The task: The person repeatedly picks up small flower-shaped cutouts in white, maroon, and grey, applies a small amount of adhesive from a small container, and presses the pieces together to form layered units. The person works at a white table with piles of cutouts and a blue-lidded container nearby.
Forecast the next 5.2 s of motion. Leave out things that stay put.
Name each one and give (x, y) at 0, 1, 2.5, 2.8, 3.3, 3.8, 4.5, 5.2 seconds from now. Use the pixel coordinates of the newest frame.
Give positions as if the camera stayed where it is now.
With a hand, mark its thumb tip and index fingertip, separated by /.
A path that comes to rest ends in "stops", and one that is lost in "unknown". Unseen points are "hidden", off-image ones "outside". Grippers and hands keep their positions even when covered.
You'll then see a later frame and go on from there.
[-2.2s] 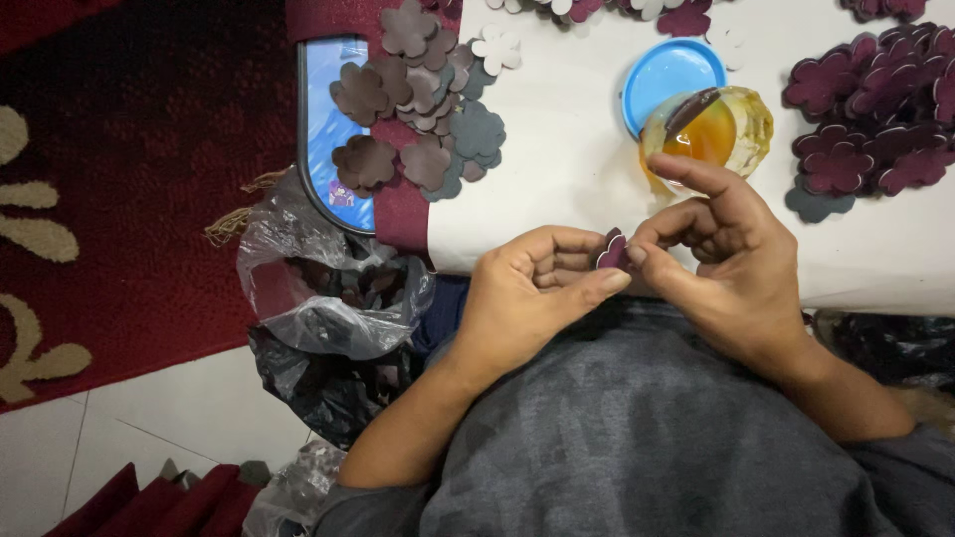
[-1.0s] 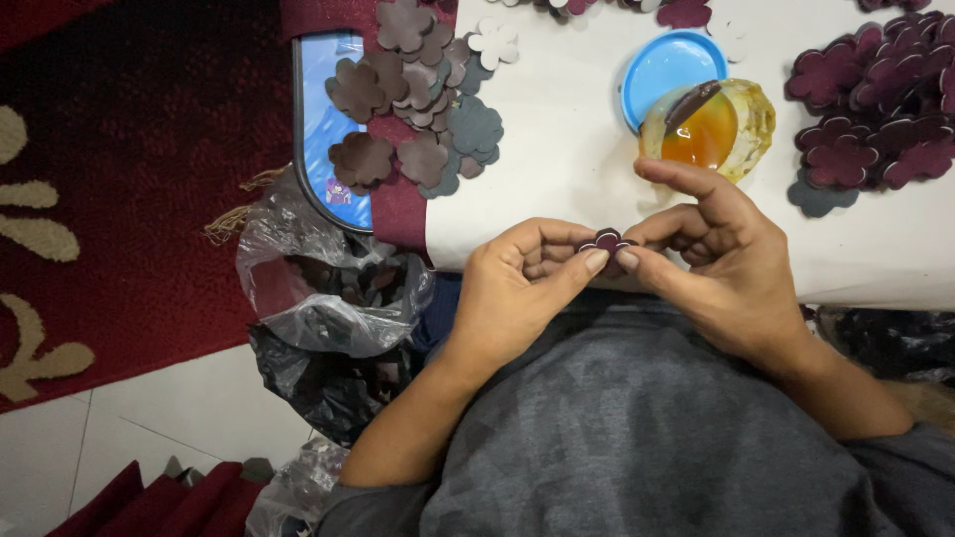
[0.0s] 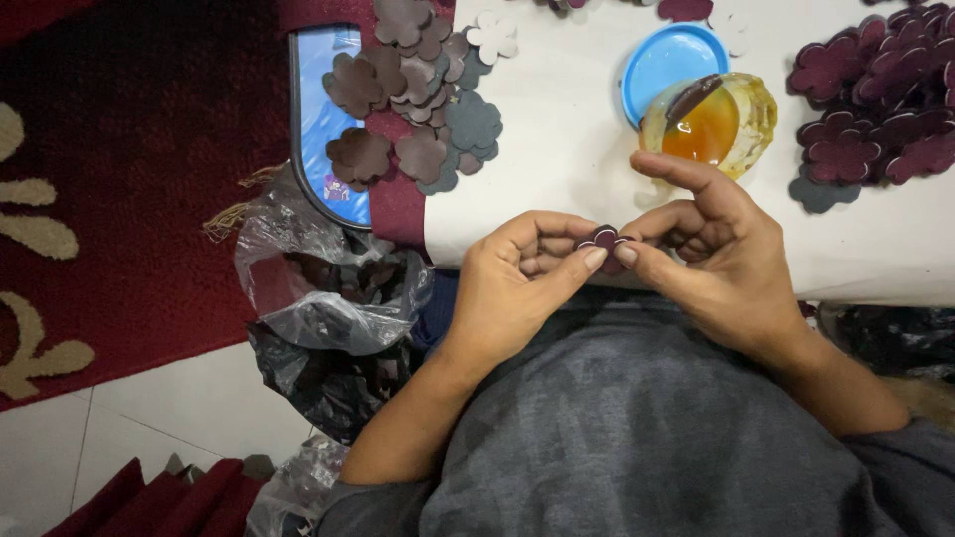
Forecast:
layered maroon flower: (604, 248) (613, 247) outside stops
small maroon and white flower cutout: (492, 36) (492, 36) (492, 36) (486, 35) (564, 173) (590, 183) (624, 206) (615, 218)
left hand: (593, 251)/(596, 227) (558, 238)/(565, 188) (485, 66)/(454, 12) (477, 52)/(464, 34) (544, 177)/(538, 126) (572, 199)/(571, 144) (593, 215)/(589, 137) (583, 223)/(571, 141)
right hand: (628, 254)/(639, 160) (638, 250)/(655, 158) (865, 174)/outside (878, 174)/outside (633, 217)/(676, 148) (648, 235)/(697, 186) (650, 234)/(622, 216) (698, 220)/(685, 196)

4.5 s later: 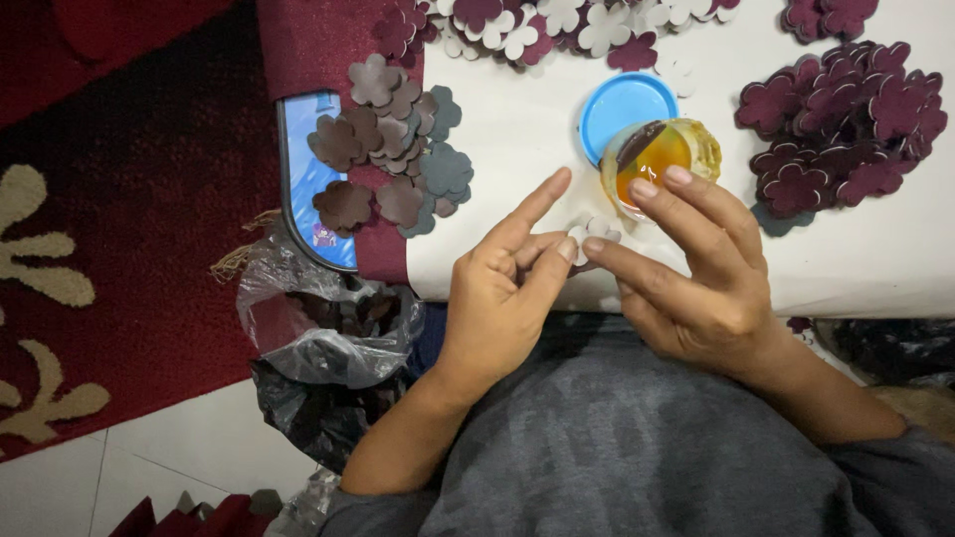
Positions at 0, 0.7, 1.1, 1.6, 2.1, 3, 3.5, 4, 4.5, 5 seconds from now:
small maroon and white flower cutout: (592, 240) (586, 251) (598, 295) (589, 273) (592, 276) (592, 271) (589, 269) (581, 271) stops
brown and grey flower cutout: hidden hidden hidden hidden (529, 215) (587, 264) (588, 262) (581, 265) stops
left hand: (569, 246)/(561, 174) (561, 254)/(545, 177) (586, 281)/(594, 221) (477, 190)/(457, 159) (509, 198)/(528, 193) (557, 256)/(587, 251) (575, 277)/(584, 255) (573, 274)/(570, 252) (567, 271)/(566, 245) (564, 269)/(559, 232)
right hand: (627, 261)/(596, 247) (670, 246)/(654, 225) (630, 284)/(650, 227) (624, 273)/(648, 211) (628, 281)/(650, 206) (627, 258)/(652, 162) (615, 260)/(651, 162) (620, 275)/(651, 167) (612, 272)/(629, 173) (605, 280)/(624, 173)

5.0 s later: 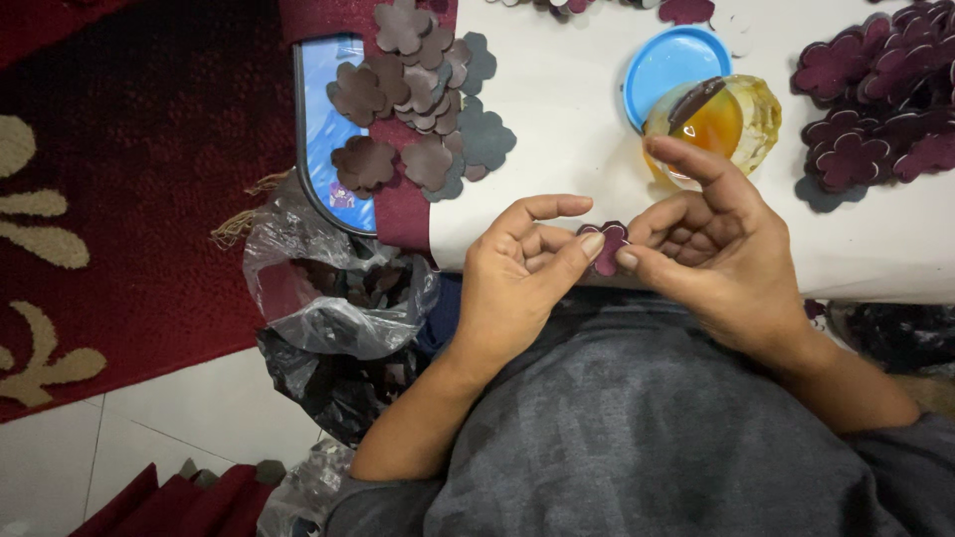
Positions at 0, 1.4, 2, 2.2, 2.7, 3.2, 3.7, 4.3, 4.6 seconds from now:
small maroon and white flower cutout: (604, 249) (615, 251) (608, 244) (611, 248) (624, 241) (623, 243) (616, 243) (787, 166) hidden
brown and grey flower cutout: (603, 246) (615, 246) (609, 239) (613, 243) (627, 237) (626, 239) (619, 238) (794, 164) (822, 127)
left hand: (589, 242)/(583, 204) (610, 267)/(592, 192) (607, 259)/(588, 183) (604, 249)/(592, 190) (612, 256)/(601, 207) (608, 253)/(598, 205) (602, 251)/(593, 201) (599, 167)/(596, 114) outside
right hand: (630, 256)/(657, 143) (643, 247)/(680, 127) (640, 254)/(678, 138) (642, 257)/(680, 138) (643, 248)/(683, 136) (642, 242)/(675, 140) (635, 255)/(673, 149) (815, 179)/outside (936, 131)/outside

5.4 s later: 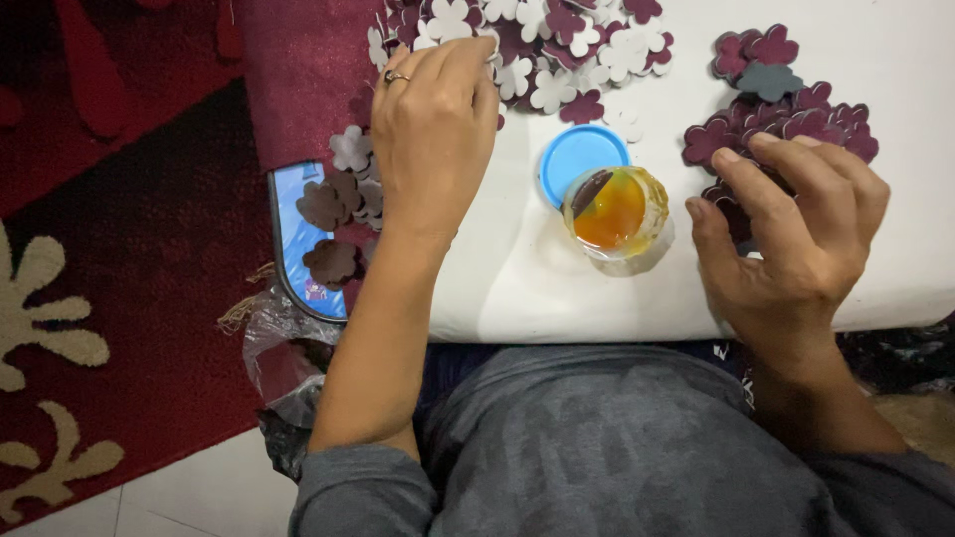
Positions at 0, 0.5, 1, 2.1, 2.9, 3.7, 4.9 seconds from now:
small maroon and white flower cutout: hidden (504, 170) (513, 226) (570, 268) (564, 293) (573, 295) (572, 305)
small maroon and white flower cutout: hidden (511, 171) (511, 230) stops
left hand: (478, 70)/(485, 41) (501, 173)/(489, 145) (507, 237)/(499, 224) (546, 284)/(524, 220) (543, 292)/(523, 224) (470, 253)/(454, 230) (487, 243)/(464, 250)
right hand: (700, 199)/(718, 165) (591, 284)/(620, 223) (598, 293)/(640, 245) (598, 296)/(568, 280) (616, 278)/(617, 267) (598, 291)/(606, 254) (598, 302)/(609, 267)

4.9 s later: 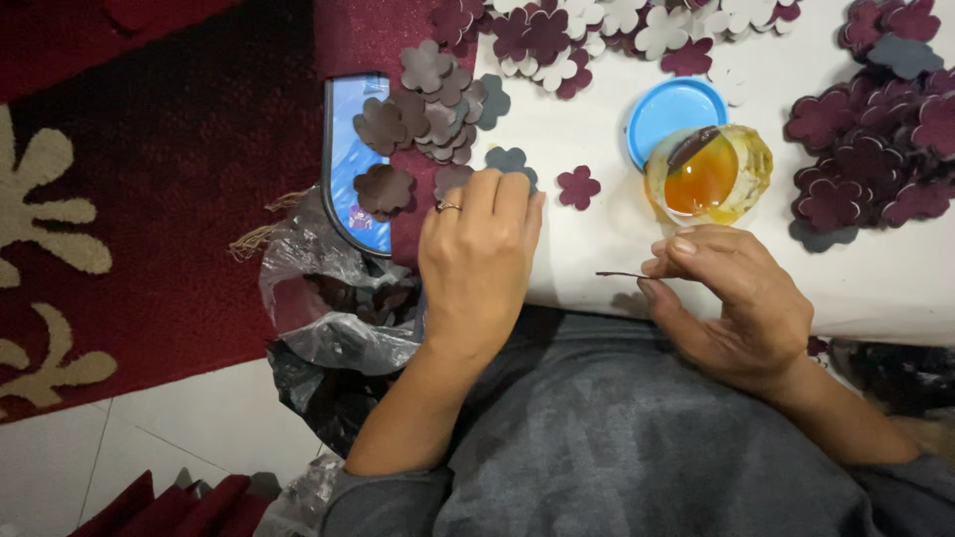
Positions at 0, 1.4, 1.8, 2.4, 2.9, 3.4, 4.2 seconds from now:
small maroon and white flower cutout: (622, 274) (609, 303) (628, 270) (621, 265) (615, 261) (607, 258) (611, 275)
brown and grey flower cutout: hidden (597, 258) (608, 257) (615, 261) (613, 260) (607, 253) (611, 272)
left hand: (537, 199)/(515, 202) (569, 242)/(599, 243) (559, 246)/(611, 240) (571, 251)/(620, 246) (579, 258)/(618, 249) (594, 259)/(609, 241) (604, 276)/(605, 243)
right hand: (646, 277)/(676, 238) (638, 306)/(654, 225) (666, 270)/(701, 183) (657, 263)/(705, 177) (649, 258)/(703, 178) (671, 249)/(721, 179) (648, 270)/(671, 181)

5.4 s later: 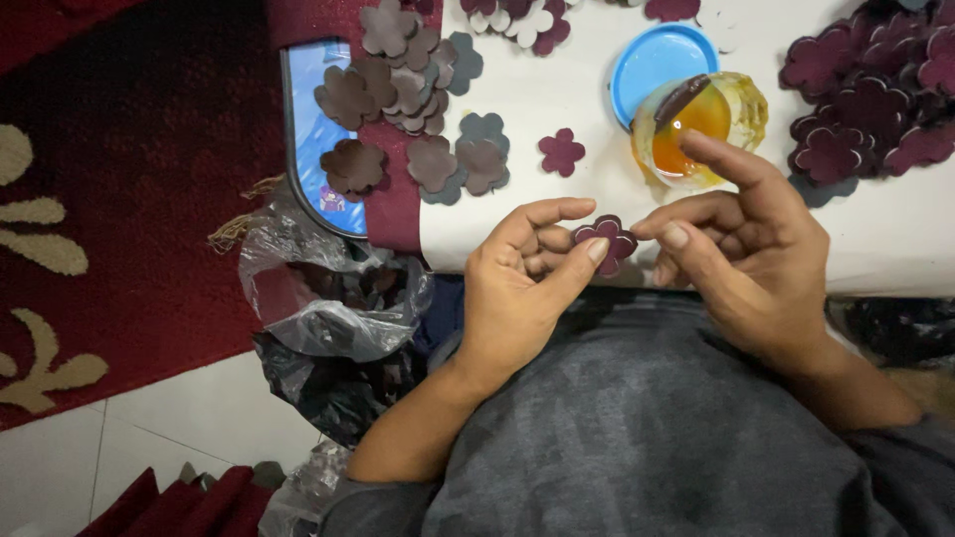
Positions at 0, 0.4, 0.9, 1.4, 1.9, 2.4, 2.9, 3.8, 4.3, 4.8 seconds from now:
small maroon and white flower cutout: (604, 246) (618, 257) (643, 251) (682, 244) (868, 145) hidden hidden hidden hidden hidden
small maroon and white flower cutout: (561, 151) (561, 151) (561, 151) (561, 151) (561, 151) (561, 151) (564, 160) (613, 197) (648, 235) (639, 240)
brown and grey flower cutout: (604, 243) (618, 254) (643, 248) (682, 241) (868, 145) hidden hidden hidden hidden hidden
left hand: (595, 247)/(590, 204) (598, 242)/(600, 196) (636, 252)/(627, 190) (676, 250)/(660, 167) (538, 175)/(512, 121) (550, 171)/(535, 128) (560, 177)/(550, 145) (569, 188)/(518, 117) (606, 225)/(549, 131) (602, 226)/(545, 128)
right hand: (669, 231)/(689, 139) (652, 255)/(667, 154) (695, 240)/(710, 141) (712, 243)/(746, 136) (909, 146)/outside (795, 166)/(855, 121) (632, 198)/(667, 136) (733, 277)/(723, 234) (663, 243)/(641, 234) (705, 222)/(682, 214)

